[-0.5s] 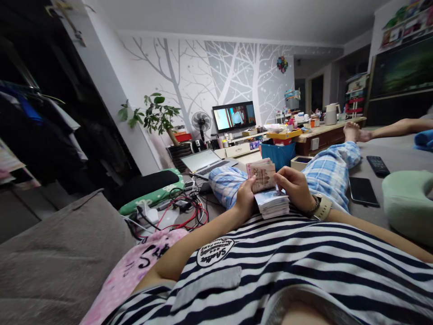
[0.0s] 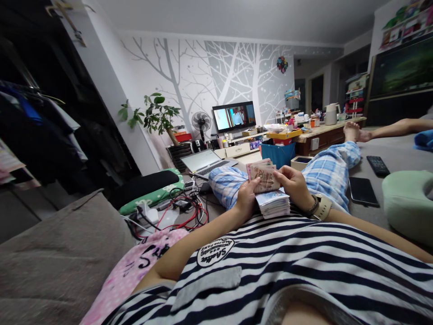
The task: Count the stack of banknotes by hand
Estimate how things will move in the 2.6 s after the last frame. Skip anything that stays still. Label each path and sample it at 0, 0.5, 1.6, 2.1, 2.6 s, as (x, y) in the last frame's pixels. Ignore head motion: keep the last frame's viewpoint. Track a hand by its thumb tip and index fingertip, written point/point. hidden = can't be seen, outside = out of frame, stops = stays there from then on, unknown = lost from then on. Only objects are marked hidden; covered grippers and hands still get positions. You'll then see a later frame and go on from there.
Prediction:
left hand: (262, 177)/(265, 176) (256, 179)/(257, 182) stops

